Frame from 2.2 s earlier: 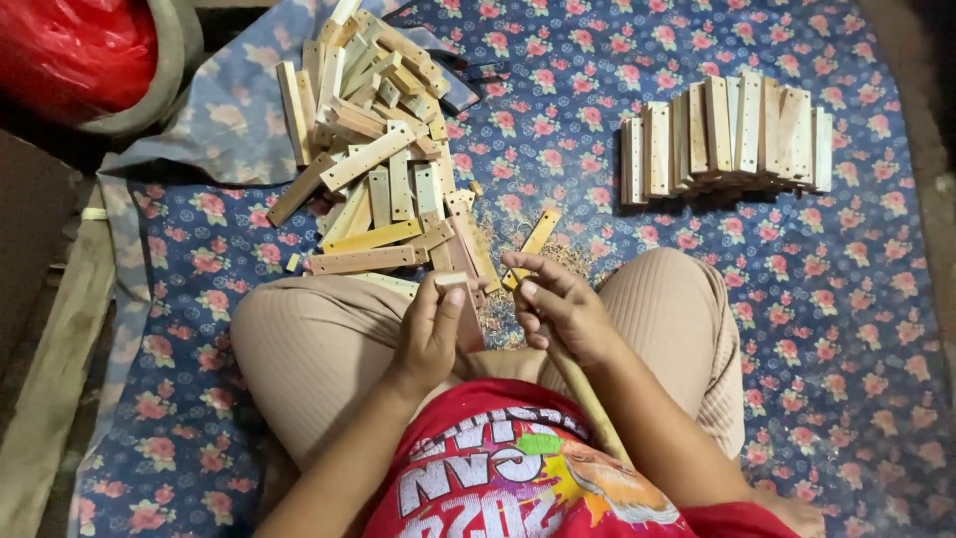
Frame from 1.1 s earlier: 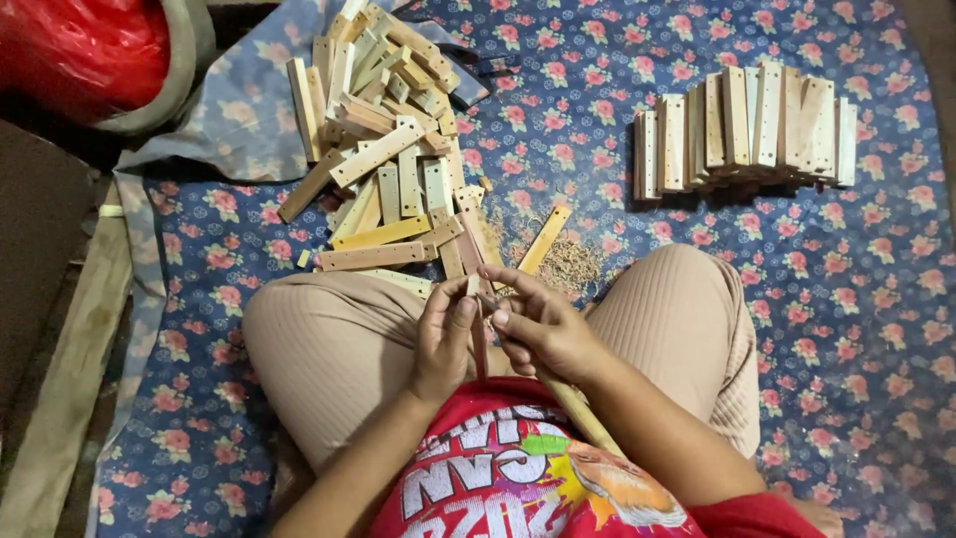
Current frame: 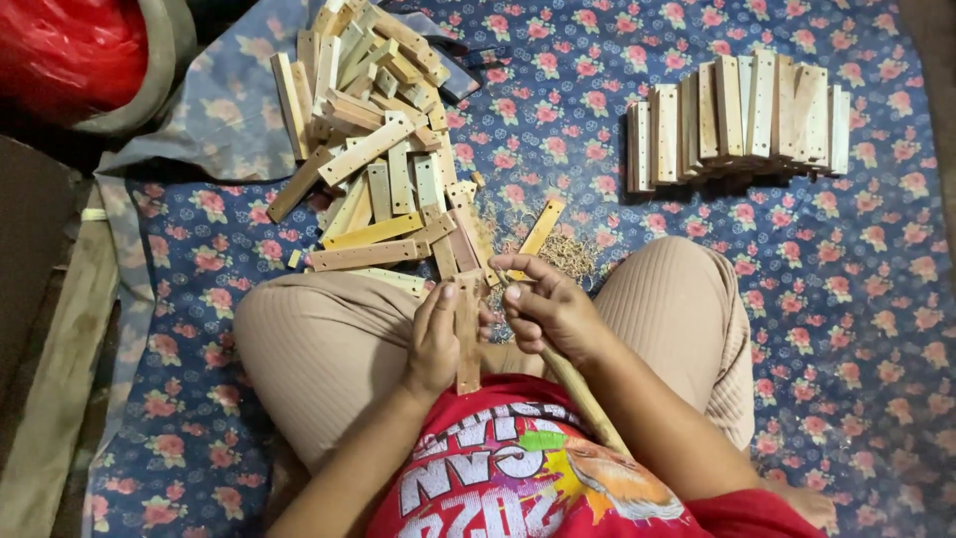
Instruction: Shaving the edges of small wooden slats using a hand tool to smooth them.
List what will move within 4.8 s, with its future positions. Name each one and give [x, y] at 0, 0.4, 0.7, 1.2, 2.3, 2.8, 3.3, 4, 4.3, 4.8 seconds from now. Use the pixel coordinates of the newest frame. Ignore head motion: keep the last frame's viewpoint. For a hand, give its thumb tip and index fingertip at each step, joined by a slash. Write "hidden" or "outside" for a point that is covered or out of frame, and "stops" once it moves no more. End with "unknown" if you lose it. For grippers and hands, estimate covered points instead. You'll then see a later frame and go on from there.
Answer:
carving knife with long wooden handle: [568, 375] [558, 384] [554, 386] [585, 374] [557, 383] [585, 368] [556, 384] [563, 376] [549, 396] [551, 394]
pinkish-tan wooden slat: [468, 335] [466, 323] [471, 327] [454, 339] [467, 298] [476, 313] [464, 315] [456, 342] [465, 330] [474, 333]
left hand: [447, 285]/[482, 290] [455, 285]/[484, 293] [467, 296]/[481, 305] [401, 283]/[439, 317] [474, 302]/[482, 266] [487, 310]/[494, 302] [476, 288]/[478, 286] [457, 299]/[455, 291] [475, 310]/[458, 294] [479, 308]/[463, 294]
right hand: [510, 292]/[496, 262] [500, 305]/[484, 275] [495, 314]/[477, 286] [537, 280]/[526, 257] [489, 302]/[482, 255] [529, 266]/[516, 246] [495, 304]/[479, 272] [506, 293]/[489, 264] [484, 324]/[468, 279] [490, 320]/[471, 277]

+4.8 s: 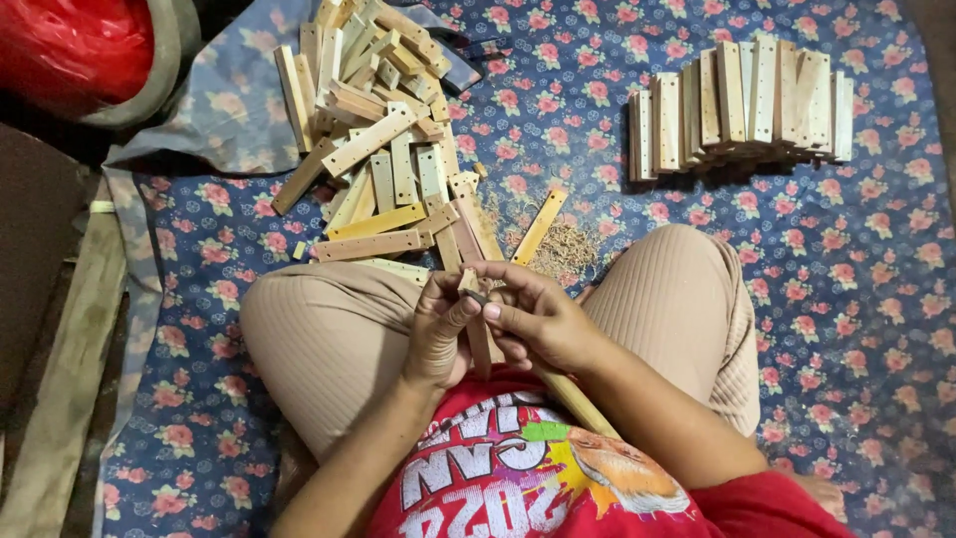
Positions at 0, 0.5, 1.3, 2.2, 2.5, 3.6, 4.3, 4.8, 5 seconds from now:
carving knife with long wooden handle: [553, 383] [557, 378] [560, 375] [580, 364] [585, 364] [678, 261] [646, 317] [567, 367] [564, 374]
pinkish-tan wooden slat: [475, 323] [474, 327] [476, 314] [472, 334] [491, 325] [670, 104] [676, 124] stops
yellow-orange wooden slat: [539, 227] [539, 227] [539, 227] [539, 227] [539, 227] [539, 227] [524, 231] [478, 289] [480, 298]
left hand: [480, 297]/[464, 284] [487, 298]/[468, 284] [483, 286]/[484, 294] [485, 311]/[487, 312] [483, 349]/[489, 338] [664, 138]/[639, 111] [541, 203]/[528, 194] [473, 278]/[470, 266] [473, 296]/[473, 269]
right hand: [490, 308]/[472, 267] [495, 300]/[478, 264] [505, 301]/[485, 271] [524, 273]/[506, 250] [534, 281]/[518, 258] [679, 168]/[671, 163] [623, 194]/[612, 184] [498, 291]/[490, 253] [492, 297]/[482, 259]

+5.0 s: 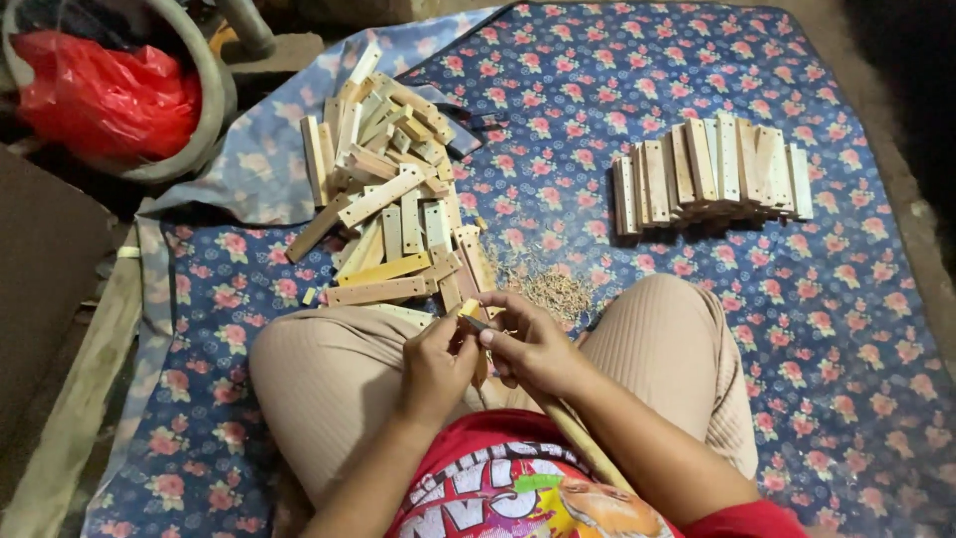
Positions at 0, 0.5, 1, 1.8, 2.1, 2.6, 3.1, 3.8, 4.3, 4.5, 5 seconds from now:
carving knife with long wooden handle: [557, 411] [561, 408] [556, 412] [557, 415] [576, 404] [553, 417] [561, 407] [558, 413] [566, 412] [594, 395] [566, 411]
yellow-orange wooden slat: [474, 338] [474, 356] [472, 351] [461, 369] [470, 373] [471, 360] [477, 360] [462, 366] [439, 334] [485, 320] [473, 323]
left hand: [468, 334]/[468, 308] [476, 337]/[473, 318] [470, 323]/[483, 324] [479, 338]/[467, 324] [479, 338]/[476, 327] [470, 329]/[471, 318] [476, 325]/[479, 313] [480, 326]/[486, 326] [369, 299]/[401, 322] [448, 322]/[475, 297] [484, 334]/[480, 347]
right hand: [486, 335]/[477, 299] [496, 332]/[480, 311] [499, 336]/[485, 307] [497, 340]/[481, 315] [526, 319]/[507, 293] [493, 343]/[481, 303] [505, 329]/[489, 298] [502, 339]/[484, 309] [510, 326]/[494, 325] [530, 292]/[524, 275] [503, 326]/[495, 290]

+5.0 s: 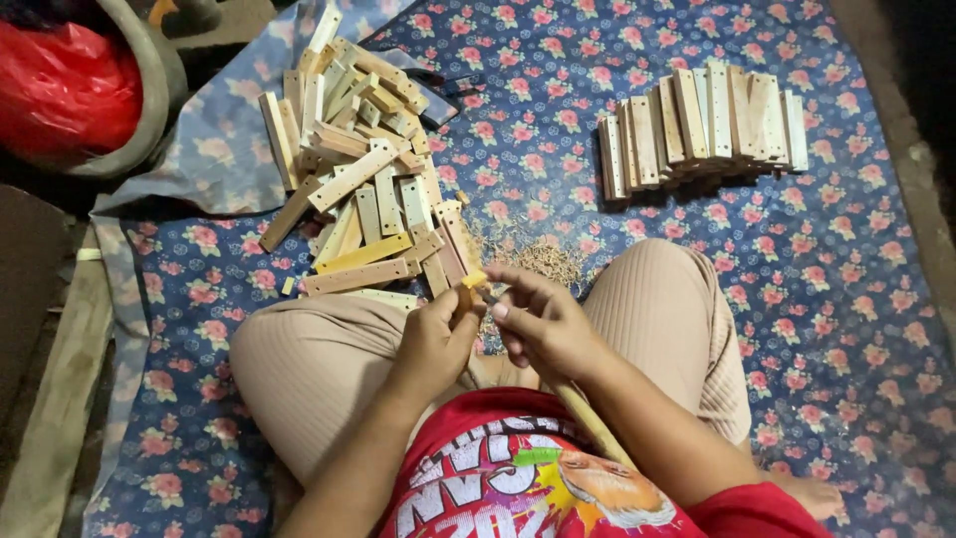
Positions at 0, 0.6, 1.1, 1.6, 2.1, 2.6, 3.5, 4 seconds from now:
yellow-orange wooden slat: [468, 305] [472, 321] [464, 327] [471, 358] [474, 346] [480, 354] [470, 340] [470, 343]
left hand: [478, 317]/[474, 330] [486, 314]/[484, 332] [473, 302]/[482, 302] [473, 326]/[474, 312] [473, 321]/[476, 304] [479, 320]/[486, 305] [453, 305]/[481, 300] [471, 309]/[486, 322]
right hand: [497, 308]/[488, 271] [501, 308]/[484, 277] [500, 316]/[481, 284] [526, 297]/[508, 270] [493, 329]/[481, 284] [521, 299]/[499, 275] [513, 313]/[496, 282] [499, 328]/[479, 300]

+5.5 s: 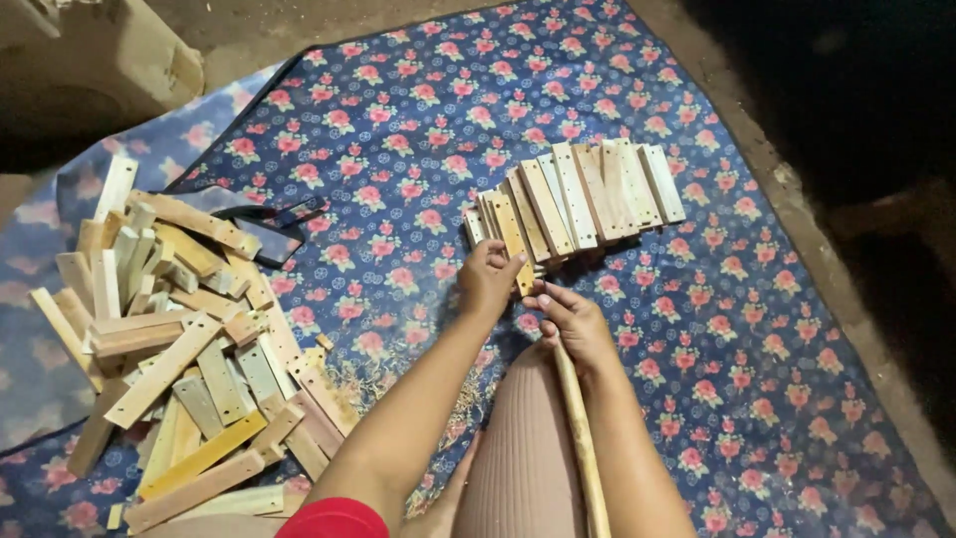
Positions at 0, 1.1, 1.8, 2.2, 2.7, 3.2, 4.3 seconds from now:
carving knife with long wooden handle: [577, 415] [572, 436] [539, 477] outside outside outside outside
yellow-orange wooden slat: [512, 245] [539, 251] stops
pale cream wooden slat: hidden [177, 212] [269, 384] outside outside outside outside
left hand: [526, 258]/[503, 248] [244, 247]/[238, 246] [195, 446]/[199, 411] outside outside outside outside
right hand: [543, 297]/[540, 284] [524, 332]/[514, 313] [475, 365]/[463, 337] outside/[339, 525] outside outside outside

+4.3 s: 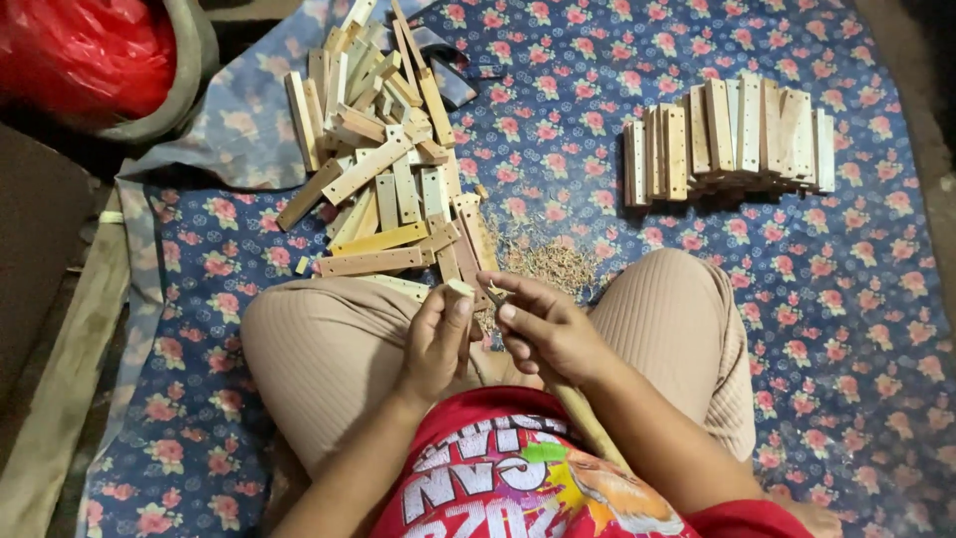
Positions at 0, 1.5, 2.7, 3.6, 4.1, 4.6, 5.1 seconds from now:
carving knife with long wooden handle: [565, 392] [558, 401] [577, 379] [602, 374] [616, 372] [583, 391] [577, 391]
pale cream wooden slat: [466, 321] [475, 334] [481, 327] [478, 339] [513, 309] [491, 300] [500, 303]
left hand: [465, 300]/[474, 313] [456, 312]/[476, 304] [479, 318]/[493, 305] [490, 341]/[503, 361] [475, 337]/[502, 287] [502, 310]/[509, 290] [511, 308]/[514, 305]
right hand: [508, 313]/[491, 276] [497, 329]/[479, 283] [524, 295]/[507, 271] [551, 278]/[539, 255] [552, 279]/[552, 249] [528, 303]/[518, 265] [539, 299]/[532, 267]

